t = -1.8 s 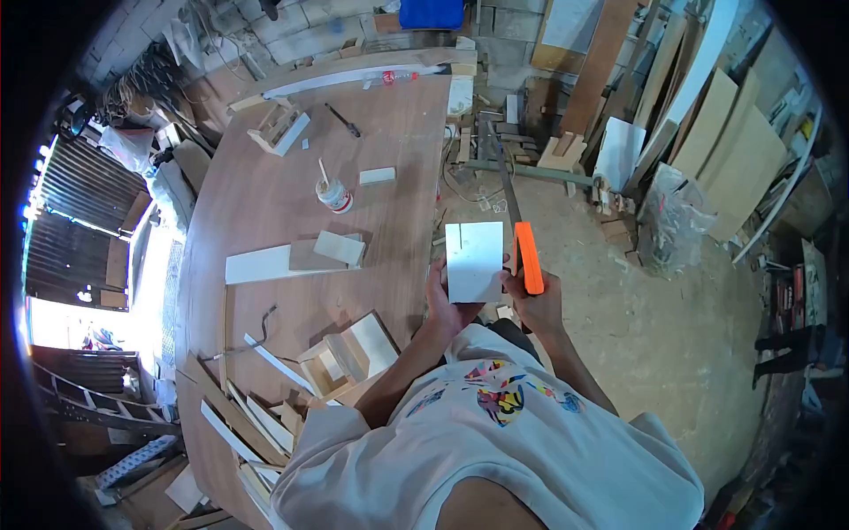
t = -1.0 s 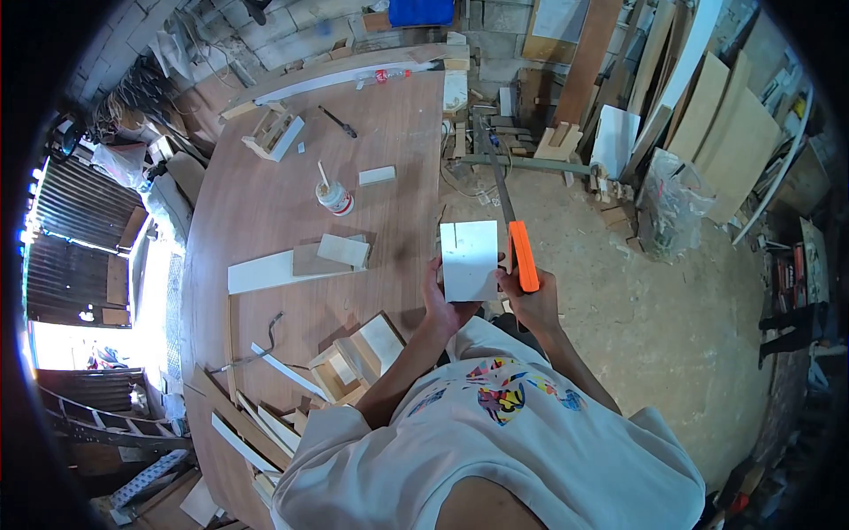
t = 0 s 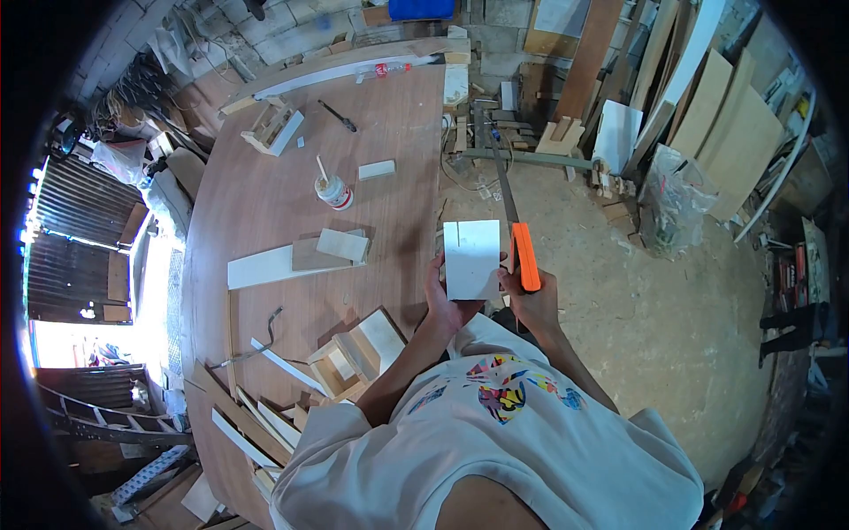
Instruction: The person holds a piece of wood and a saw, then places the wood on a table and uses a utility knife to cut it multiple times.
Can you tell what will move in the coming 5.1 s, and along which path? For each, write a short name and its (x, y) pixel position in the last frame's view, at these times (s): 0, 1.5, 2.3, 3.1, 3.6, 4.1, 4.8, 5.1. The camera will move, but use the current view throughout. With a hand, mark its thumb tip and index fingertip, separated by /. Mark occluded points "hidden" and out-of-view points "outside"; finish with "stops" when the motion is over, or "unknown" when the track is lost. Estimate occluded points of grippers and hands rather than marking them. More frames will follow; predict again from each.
small white-faced wooden board: (472, 260) (479, 253) (486, 248) (483, 248) stops
left hand: (438, 252)/(483, 239) (469, 254)/(477, 234) (476, 239)/(468, 230) (470, 237)/(465, 232) (470, 240)/(465, 234) (469, 243)/(464, 237) (466, 241)/(463, 234) (471, 244)/(467, 253)
right hand: (499, 275)/(508, 290) (509, 267)/(506, 274) (511, 272)/(511, 258) (509, 272)/(509, 257) (509, 276)/(510, 262) (508, 275)/(509, 264) (506, 274)/(506, 262) (507, 274)/(511, 267)

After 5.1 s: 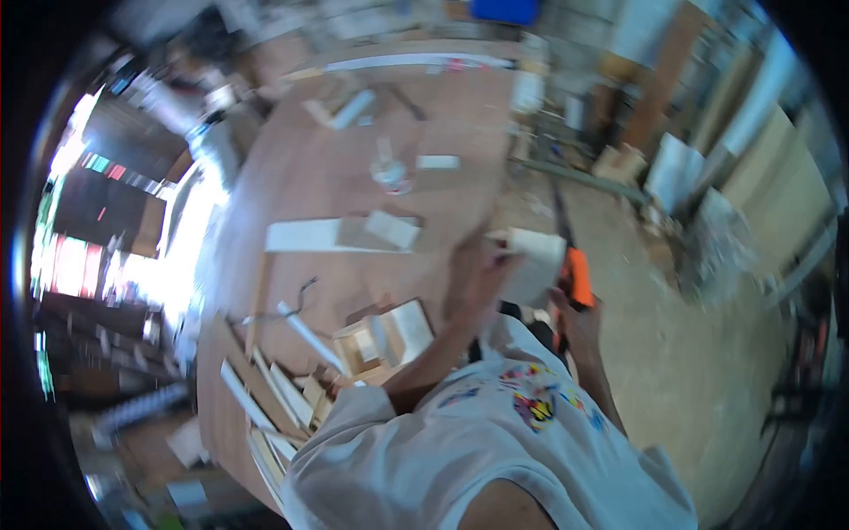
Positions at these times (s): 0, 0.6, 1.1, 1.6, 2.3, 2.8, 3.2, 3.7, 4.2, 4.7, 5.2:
small white-faced wooden board: (531, 262) (527, 272) (497, 268) (458, 279) (461, 278) (481, 273) (480, 276) (479, 279) (472, 284) stops
hand saw with orange and black handle: (576, 268) (569, 280) (543, 286) (545, 313) (532, 291) (537, 247) (522, 245) (512, 237) (506, 226) (502, 230) (505, 190)
left hand: (525, 253)/(519, 261) (540, 316)/(503, 233) (489, 267)/(479, 253) (449, 275)/(441, 255) (461, 259)/(462, 251) (480, 245)/(478, 243) (479, 244)/(475, 242) (479, 246)/(472, 242) (480, 248)/(478, 242) stops
right hand: (553, 290)/(557, 283) (554, 289)/(556, 291) (536, 292)/(533, 290) (538, 321)/(539, 327) (524, 302)/(529, 298) (526, 274)/(531, 265) (509, 275)/(515, 268) (497, 264)/(506, 259) (489, 230)/(499, 230) (490, 233)/(496, 234) (493, 201)/(493, 204)

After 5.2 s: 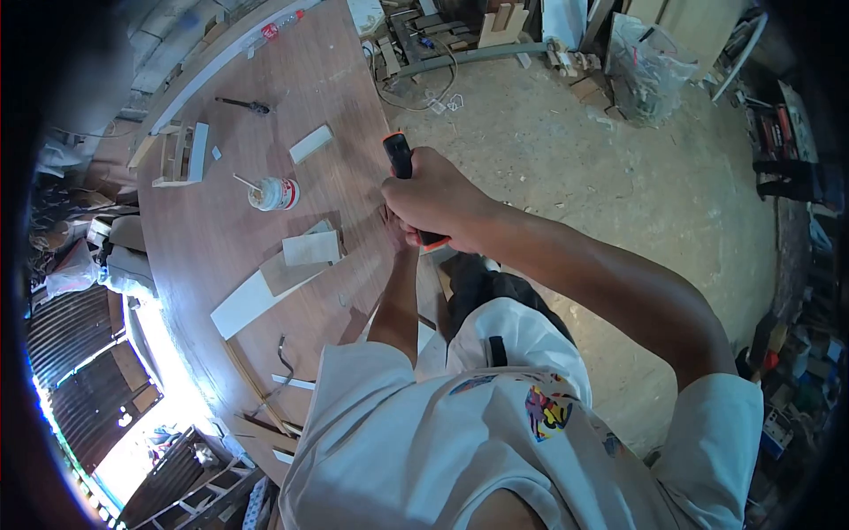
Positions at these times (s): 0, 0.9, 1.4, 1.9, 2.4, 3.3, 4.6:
hand saw with orange and black handle: (402, 166) (417, 175) (413, 179) (407, 181) (410, 184) (416, 187) (408, 163)

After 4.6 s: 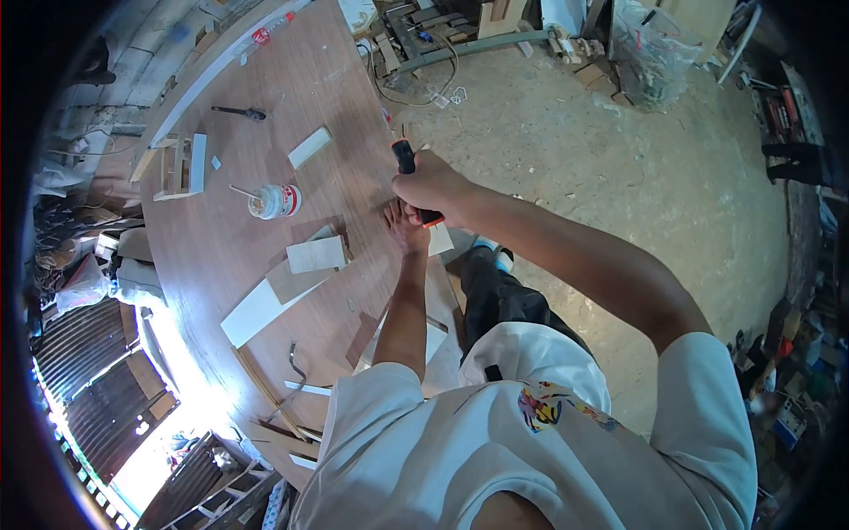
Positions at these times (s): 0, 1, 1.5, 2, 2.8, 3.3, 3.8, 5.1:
hand saw with orange and black handle: (407, 164) (411, 177) (418, 185) (421, 175) (412, 179) (417, 187) (423, 173) (413, 174)
right hand: (400, 189)/(397, 192) (405, 193)/(405, 188) (411, 202)/(413, 197) (407, 199)/(410, 195) (407, 193)/(407, 191) (411, 201)/(412, 197) (418, 197)/(416, 191) (408, 190)/(410, 188)

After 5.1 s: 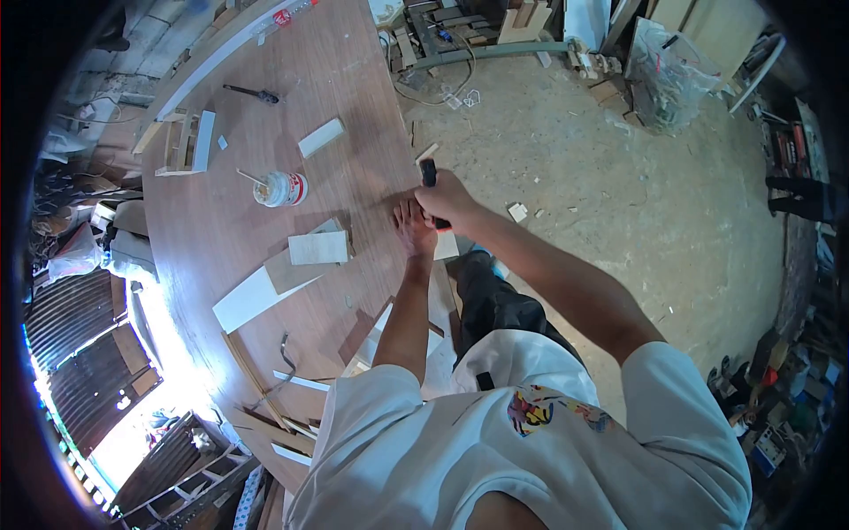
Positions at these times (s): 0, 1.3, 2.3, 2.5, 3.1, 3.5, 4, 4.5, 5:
hand saw with orange and black handle: (428, 178) (446, 193) (434, 193) (433, 191) (431, 163) (450, 204) (447, 204) (431, 177) (435, 193)
right hand: (421, 193)/(423, 191) (439, 214)/(439, 211) (428, 205)/(429, 198) (428, 201)/(428, 198) (413, 173)/(418, 170) (437, 222)/(440, 213) (441, 216)/(441, 210) (420, 184)/(429, 189) (425, 190)/(435, 190)

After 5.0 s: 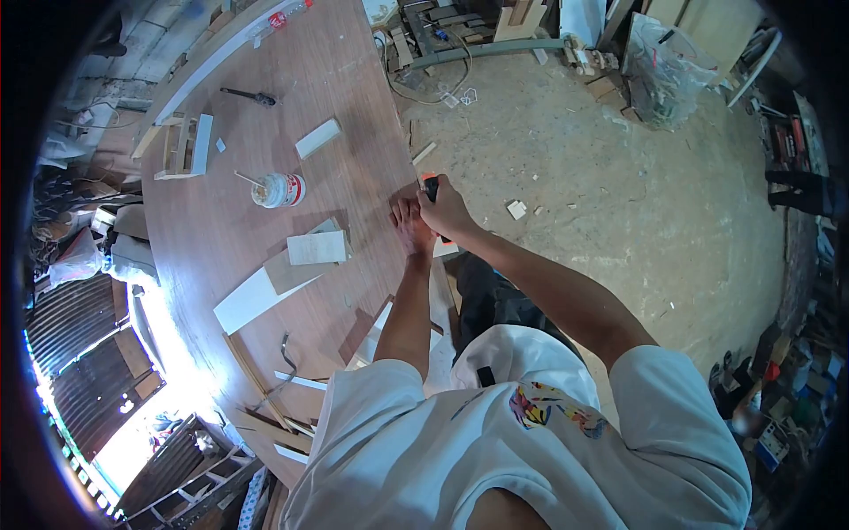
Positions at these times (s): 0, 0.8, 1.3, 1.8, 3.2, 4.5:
hand saw with orange and black handle: (431, 191) (442, 193) (440, 187) (418, 156) (430, 172) (444, 179)
right hand: (421, 188)/(431, 188) (430, 191)/(447, 195) (433, 182)/(444, 187) (406, 162)/(414, 172) (423, 178)/(430, 189) (437, 198)/(440, 201)

